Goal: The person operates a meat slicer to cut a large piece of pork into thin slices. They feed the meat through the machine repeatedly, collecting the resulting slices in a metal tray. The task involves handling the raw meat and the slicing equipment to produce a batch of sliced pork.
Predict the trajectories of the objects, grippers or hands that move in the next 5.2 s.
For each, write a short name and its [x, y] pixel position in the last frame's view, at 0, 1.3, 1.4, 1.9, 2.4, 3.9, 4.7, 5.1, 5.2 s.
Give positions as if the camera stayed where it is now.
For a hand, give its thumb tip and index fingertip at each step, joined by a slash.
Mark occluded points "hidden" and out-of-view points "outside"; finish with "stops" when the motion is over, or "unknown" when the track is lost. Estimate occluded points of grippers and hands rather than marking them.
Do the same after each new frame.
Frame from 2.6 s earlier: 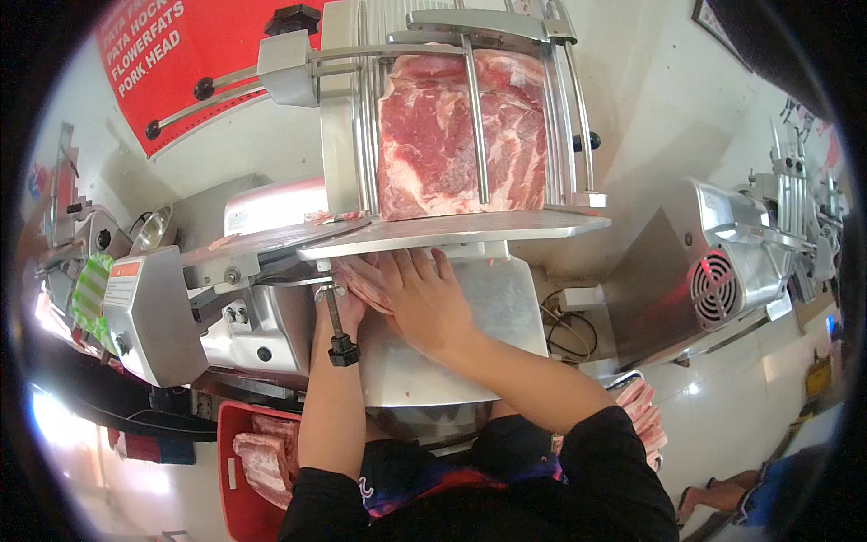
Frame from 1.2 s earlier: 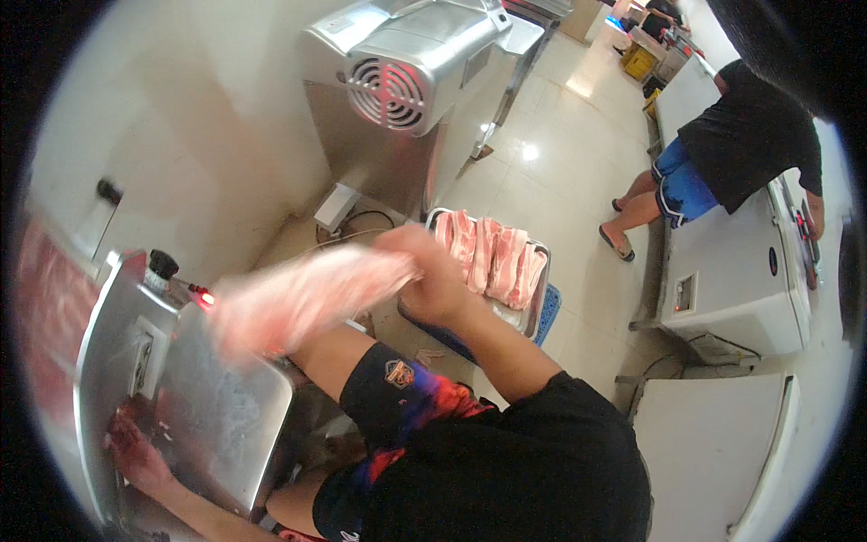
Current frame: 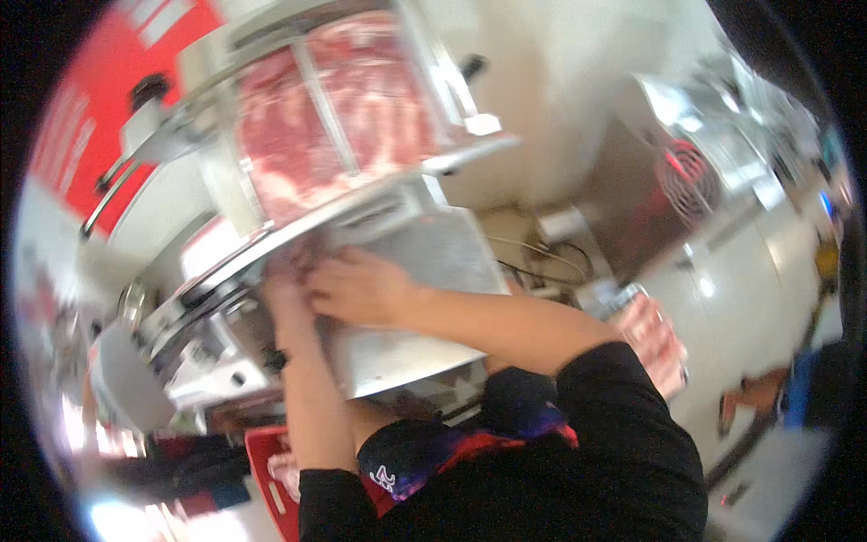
bunch of thin pork slices: [301, 264] [324, 286] [314, 284] [322, 284] [316, 289] [309, 286] [326, 295] [319, 293] [319, 290]
left hand: [279, 235]/[292, 228] [274, 255]/[282, 245] [272, 254]/[280, 241] [287, 245]/[301, 241] [264, 256]/[267, 253] [269, 259]/[281, 244] [268, 255]/[273, 252] [265, 257]/[278, 242] [269, 254]/[283, 242]
right hand: [336, 309]/[325, 299] [362, 303]/[356, 290] [362, 303]/[356, 291] [353, 294]/[333, 276] [359, 304]/[355, 293] [312, 304]/[297, 245] [369, 302]/[358, 286] [314, 289]/[299, 246] [312, 289]/[300, 254]

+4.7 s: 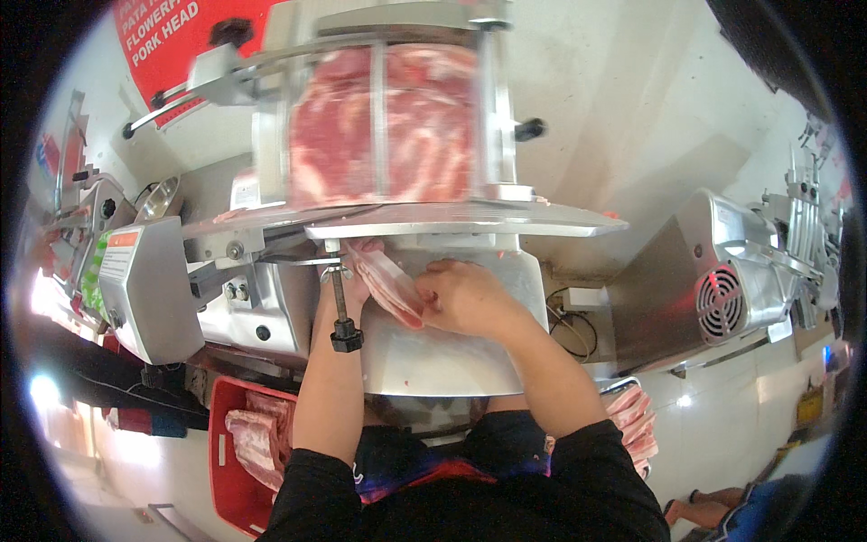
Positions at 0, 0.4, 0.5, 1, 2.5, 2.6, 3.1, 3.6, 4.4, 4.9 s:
bunch of thin pork slices: [387, 285] [382, 280] [384, 278] [398, 285] [400, 283] [391, 280] [385, 275] [392, 276] [736, 379] [627, 445]
bunch of thin pork slices: hidden hidden hidden hidden hidden hidden hidden hidden [327, 224] [323, 244]
left hand: [342, 223]/[350, 223] [339, 223]/[356, 215] [345, 222]/[362, 217] [343, 217]/[352, 223] [340, 215]/[354, 225] [335, 218]/[356, 217] [347, 224]/[366, 219] [335, 221]/[350, 216] [324, 205]/[327, 191] [328, 215]/[339, 195]
right hand: [428, 308]/[423, 289] [386, 276]/[389, 229] [385, 275]/[386, 238] [438, 323]/[438, 299] [428, 302]/[427, 269] [408, 291]/[409, 239] [391, 280]/[392, 252] [429, 309]/[436, 283] [704, 414]/[714, 405] [604, 451]/[593, 461]

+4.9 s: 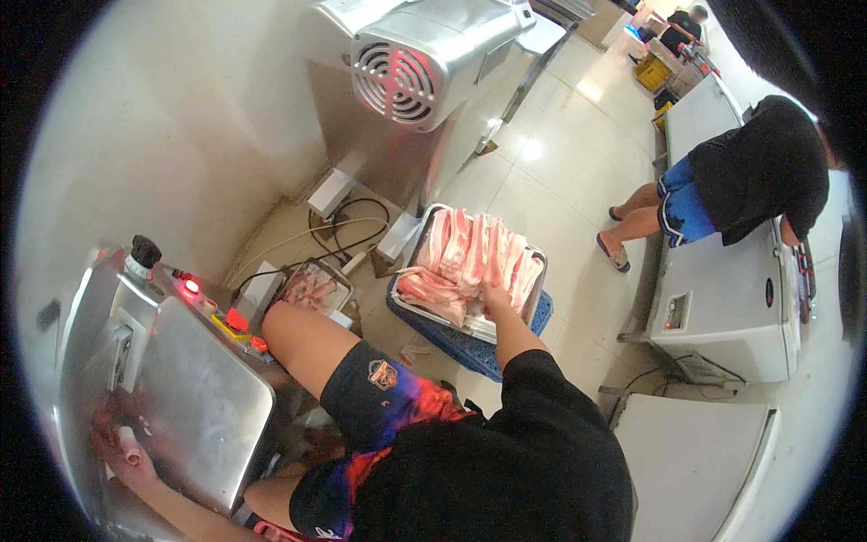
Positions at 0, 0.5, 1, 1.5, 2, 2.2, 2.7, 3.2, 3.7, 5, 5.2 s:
bunch of thin pork slices: [496, 257] [446, 245] hidden hidden hidden hidden hidden hidden hidden hidden hidden
bunch of thin pork slices: [129, 443] [134, 419] [140, 312] [166, 329] [159, 322] [155, 315] [172, 323] [156, 320] [166, 325] [179, 328] [173, 326]
left hand: [108, 428]/[98, 404] [105, 413]/[105, 395] [114, 311]/[127, 300] [123, 309]/[131, 315] [114, 322]/[116, 305] [121, 307]/[126, 293] [118, 327]/[124, 326] [120, 329]/[124, 308] [118, 326]/[124, 320] stops
right hand: [482, 282]/[484, 297] [410, 261]/[415, 254] [181, 346]/[164, 339] [193, 333]/[169, 325] [201, 308]/[194, 301] [182, 317]/[155, 306] [205, 312]/[200, 302] [158, 316]/[129, 298] [203, 311]/[195, 301] [224, 325]/[197, 318] [178, 331]/[150, 308]

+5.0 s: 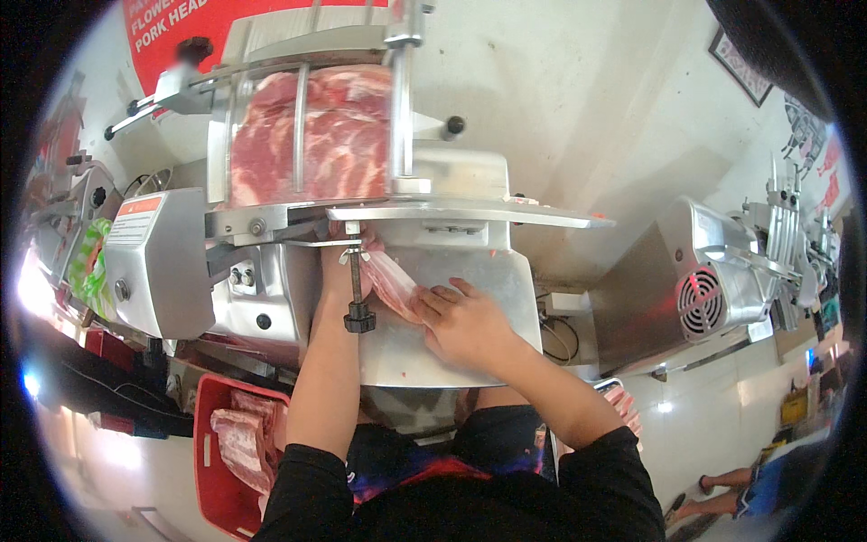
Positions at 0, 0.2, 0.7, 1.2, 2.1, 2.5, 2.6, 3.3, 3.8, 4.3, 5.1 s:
bunch of thin pork slices: [393, 285] [397, 280] [377, 252] [392, 277] [379, 267] [385, 269] [396, 268] [672, 366] [611, 441] [660, 399] hidden
bunch of thin pork slices: hidden hidden hidden hidden hidden hidden hidden [304, 226] [306, 246] [404, 257] [410, 269]
left hand: [356, 217]/[350, 223] [352, 215]/[349, 221] [354, 224]/[364, 219] [362, 217]/[354, 218] [350, 215]/[361, 213] [354, 221]/[346, 217] [346, 218]/[348, 217] [294, 204]/[300, 193] [306, 222]/[314, 203] [393, 208]/[398, 205] [393, 217]/[396, 218]
right hand: [430, 327]/[418, 300] [405, 293]/[403, 253] [378, 257]/[386, 223] [425, 307]/[421, 285] [390, 275]/[393, 252] [421, 299]/[423, 278] [433, 303]/[434, 283] [681, 409]/[690, 402] [588, 450]/[574, 460] [572, 328]/[578, 313] [444, 308]/[439, 281]

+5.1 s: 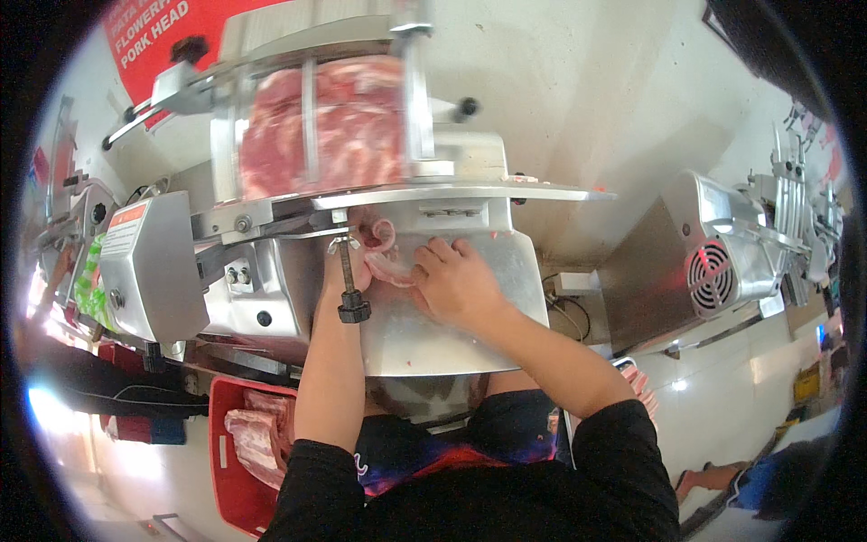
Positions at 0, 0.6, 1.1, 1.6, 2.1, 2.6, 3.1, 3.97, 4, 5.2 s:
left hand: [364, 207]/[368, 208] [337, 205]/[349, 200] [355, 207]/[358, 211] [347, 207]/[351, 209] [351, 206]/[360, 204] [336, 213]/[336, 220] [345, 211]/[353, 203] [339, 207]/[344, 216] stops
right hand: [423, 297]/[414, 269] [417, 279]/[422, 273] [407, 274]/[408, 250] [395, 280]/[397, 225] [387, 270]/[374, 228] [414, 290]/[418, 285] [377, 279]/[381, 209] [408, 296]/[410, 261] [403, 284]/[408, 245] [418, 298]/[413, 262]

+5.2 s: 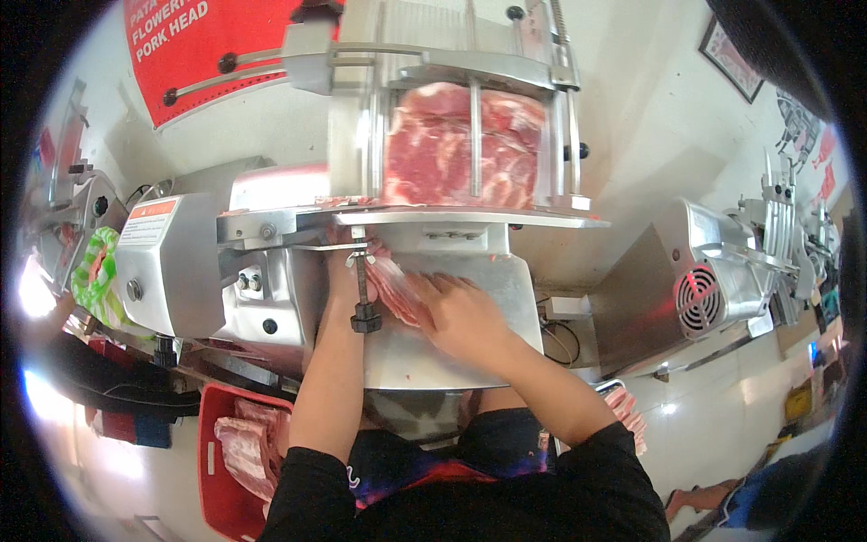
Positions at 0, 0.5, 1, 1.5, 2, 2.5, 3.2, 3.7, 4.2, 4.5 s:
bunch of thin pork slices: [397, 290] [378, 265] [392, 285] [379, 261] [386, 280] [389, 277] [676, 402] [641, 410] stops
bunch of thin pork slices: hidden hidden hidden hidden hidden hidden [313, 238] [353, 262] [437, 252] [416, 239]
left hand: [349, 222]/[359, 229] [356, 225]/[368, 217] [375, 224]/[363, 222] [344, 217]/[361, 216] [356, 221]/[356, 221] [346, 237]/[351, 234] [309, 211]/[315, 198] [342, 222]/[359, 213] [418, 208]/[423, 203] [403, 212]/[417, 210]
right hand: [422, 313]/[419, 279] [384, 269]/[390, 224] [409, 326]/[416, 287] [382, 273]/[397, 219] [399, 315]/[407, 280] [436, 317]/[443, 307] [636, 425]/[636, 425] [586, 422]/[586, 422] [580, 318]/[581, 309] [432, 298]/[427, 279]

